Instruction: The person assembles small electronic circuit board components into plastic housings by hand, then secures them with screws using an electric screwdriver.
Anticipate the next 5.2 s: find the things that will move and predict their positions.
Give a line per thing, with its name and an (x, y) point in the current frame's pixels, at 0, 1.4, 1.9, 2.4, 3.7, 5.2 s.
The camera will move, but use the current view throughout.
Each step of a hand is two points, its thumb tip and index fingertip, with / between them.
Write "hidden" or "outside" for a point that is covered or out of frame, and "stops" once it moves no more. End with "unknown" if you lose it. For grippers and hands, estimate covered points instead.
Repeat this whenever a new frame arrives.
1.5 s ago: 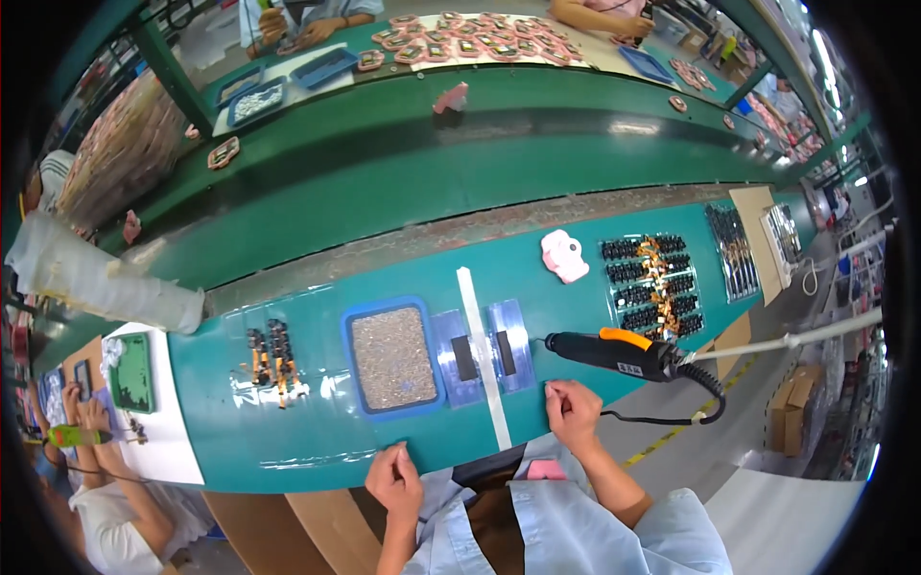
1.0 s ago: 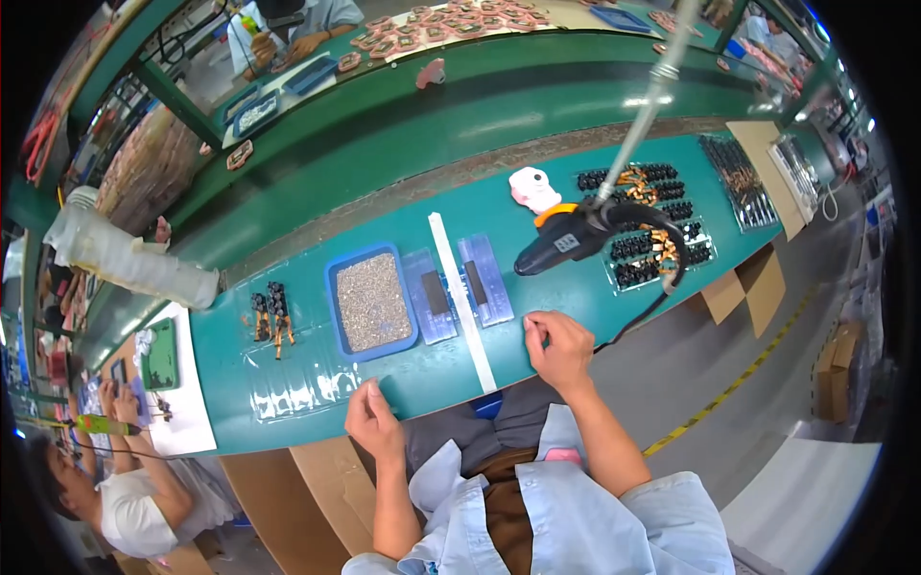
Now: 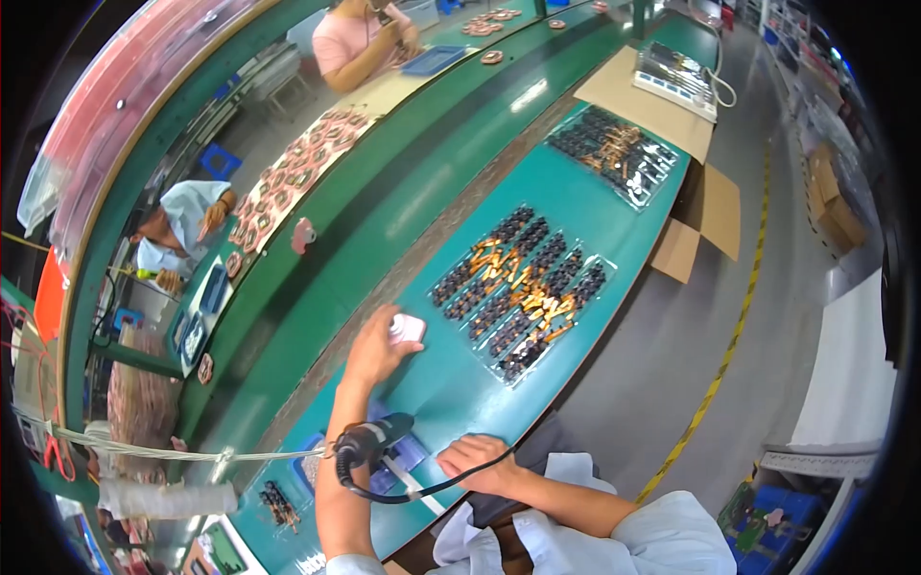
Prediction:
pink plastic housing: (406, 329) (436, 502) (363, 447) stops
left hand: (420, 350)/(400, 314) (415, 512)/(434, 482) (332, 498)/(332, 477) (388, 464)/(358, 443) (363, 545)/(330, 534) (293, 514)/(293, 517)
right hand: (451, 456)/(455, 459) (453, 519)/(447, 517) (392, 463)/(376, 460) (428, 476)/(418, 470) (520, 391)/(517, 380) (376, 506)/(361, 501)

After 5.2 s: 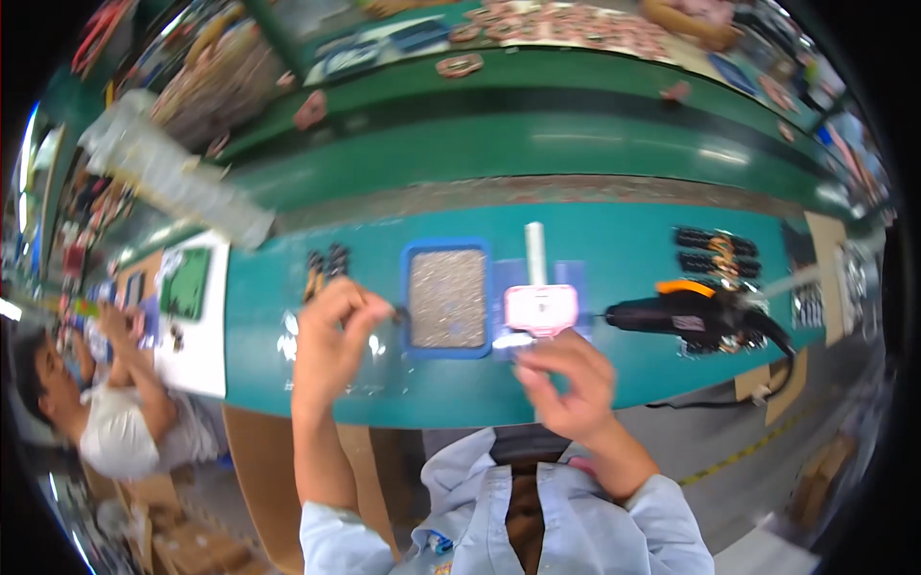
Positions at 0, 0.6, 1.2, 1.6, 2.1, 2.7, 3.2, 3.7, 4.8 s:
black camera module with orange ribbon: (399, 313) (545, 358) (539, 331) (537, 302) stops
black and orange electric screwdriver: (676, 315) (676, 315) (676, 315) (676, 315) (676, 315) (676, 315) (679, 313) (688, 292) (602, 266)
left hand: (380, 312)/(377, 317) (537, 368)/(531, 367) (459, 311)/(461, 306) (468, 309)/(468, 305) (467, 303)/(467, 300) (464, 294)/(462, 294) (478, 287)/(474, 287) (513, 306)/(504, 303) (519, 320)/(516, 315)
right hand: (524, 379)/(526, 365) (542, 372)/(541, 365) (559, 343)/(557, 336) (559, 305)/(557, 300) (555, 303)/(556, 302) (561, 333)/(564, 327) (660, 325)/(668, 256) (726, 312)/(708, 246) (635, 334)/(612, 250)

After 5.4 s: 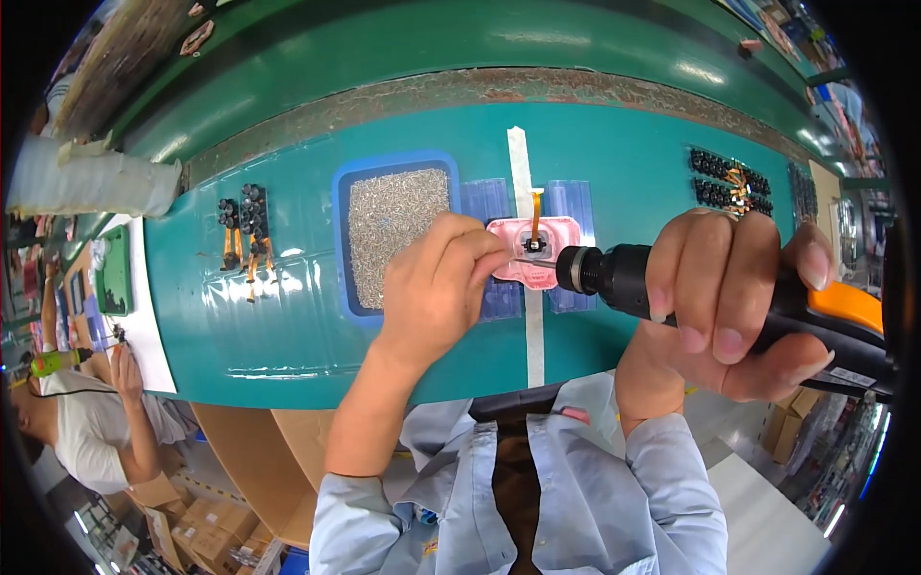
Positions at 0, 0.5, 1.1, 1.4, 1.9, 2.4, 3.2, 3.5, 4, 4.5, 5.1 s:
black and orange electric screwdriver: (748, 305) (792, 299) (740, 269) (760, 277) (794, 269) (791, 291) (764, 294) (749, 272) (754, 299) (746, 298) (732, 265)
left hand: (497, 254)/(491, 245) (513, 263)/(506, 254) (469, 240)/(468, 231) (424, 230)/(426, 226) (448, 233)/(456, 221) (517, 252)/(514, 246) (526, 263)/(527, 255) (487, 244)/(486, 235) (526, 261)/(523, 256) (529, 268)/(525, 257) (524, 274)/(516, 236)
right hand: (797, 384)/(824, 254) (750, 384)/(770, 253) (688, 283)/(712, 170) (735, 310)/(757, 200) (803, 313)/(808, 191) (793, 370)/(828, 251) (727, 346)/(764, 205) (696, 279)/(721, 155) (773, 373)/(815, 254) (743, 384)/(784, 254) (669, 274)/(692, 159)

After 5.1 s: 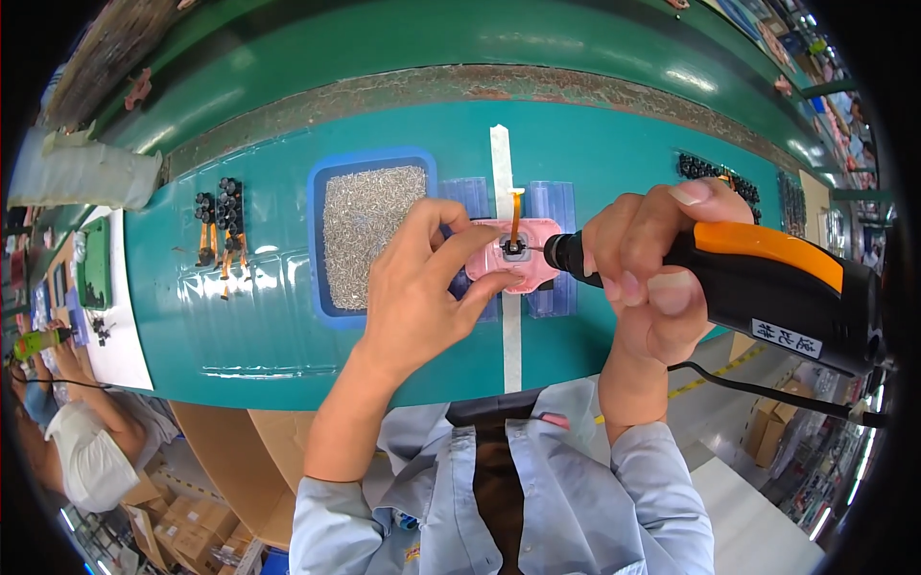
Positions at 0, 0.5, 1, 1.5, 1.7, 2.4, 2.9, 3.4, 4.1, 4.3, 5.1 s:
pink plastic housing: (514, 254) (513, 254) (511, 258) (513, 256) (517, 253) (517, 253) (516, 253) (518, 251) (434, 181) (473, 50) (619, 1)
black camera module with orange ribbon: (514, 246) (514, 246) (514, 246) (514, 246) (514, 246) (514, 246) (514, 246) (514, 246) (465, 157) (499, 15) hidden
black and orange electric screwdriver: (722, 276) (707, 244) (691, 262) (719, 285) (725, 292) (736, 304) (717, 286) (703, 247) (780, 223) (761, 221) (745, 213)
left hand: (501, 277)/(493, 239) (507, 271)/(492, 231) (506, 273)/(487, 221) (496, 270)/(492, 237) (494, 265)/(495, 249) (491, 273)/(495, 258) (507, 290)/(496, 228) (508, 300)/(498, 232) (476, 213)/(449, 132) (525, 49)/(482, 23) (383, 67)/(359, 52)
right hand: (653, 283)/(682, 161) (595, 225)/(606, 150) (607, 240)/(628, 165) (728, 290)/(751, 182) (736, 315)/(758, 206) (733, 346)/(757, 220) (636, 267)/(658, 175) (550, 236)/(560, 163) (695, 200)/(724, 161) (656, 199)/(693, 162) (709, 210)/(719, 174)

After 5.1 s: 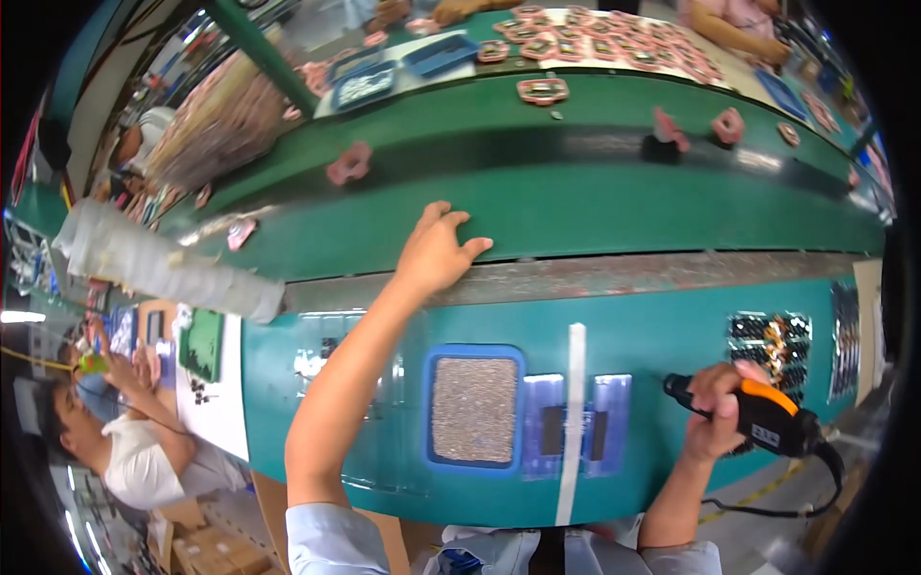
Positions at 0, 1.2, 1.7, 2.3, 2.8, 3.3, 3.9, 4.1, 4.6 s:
black and orange electric screwdriver: (745, 410) (740, 416) (725, 460) (711, 481) stops
left hand: (479, 247)/(458, 224) (511, 452)/(521, 384) (455, 546)/(471, 501) (444, 527)/(461, 493) (483, 498)/(478, 481) (479, 481)/(470, 467) (457, 479)/(447, 469) (451, 485)/(442, 477) (437, 532)/(434, 530)
right hand: (724, 400)/(742, 361) (679, 381)/(711, 351) (643, 452)/(699, 392) (630, 463)/(676, 424) (641, 450)/(667, 426) (640, 444)/(655, 426) (641, 439)/(650, 424) (642, 441)/(651, 426) (645, 451)/(652, 438)

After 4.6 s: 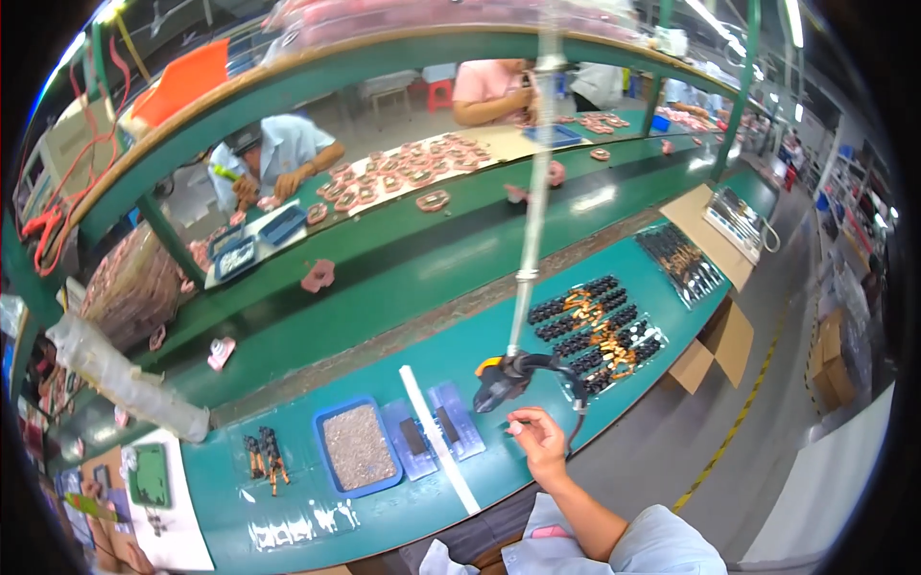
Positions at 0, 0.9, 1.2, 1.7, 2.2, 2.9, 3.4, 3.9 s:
pink plastic housing: (220, 352) (245, 337) (268, 310) (285, 303) (288, 318) (402, 431) (436, 423) (432, 425)
left hand: outside (256, 356)/(237, 334) (255, 339)/(245, 340) (305, 308)/(282, 289) (273, 305)/(284, 307) (384, 444)/(384, 409) (423, 430)/(418, 408) (426, 433)/(395, 406)
right hand: (515, 428)/(515, 416) (539, 425)/(536, 418) (533, 425)/(533, 421) (524, 438)/(524, 428) (513, 438)/(511, 430) (507, 434)/(504, 427) (512, 433)/(511, 424) (513, 431)/(512, 422)

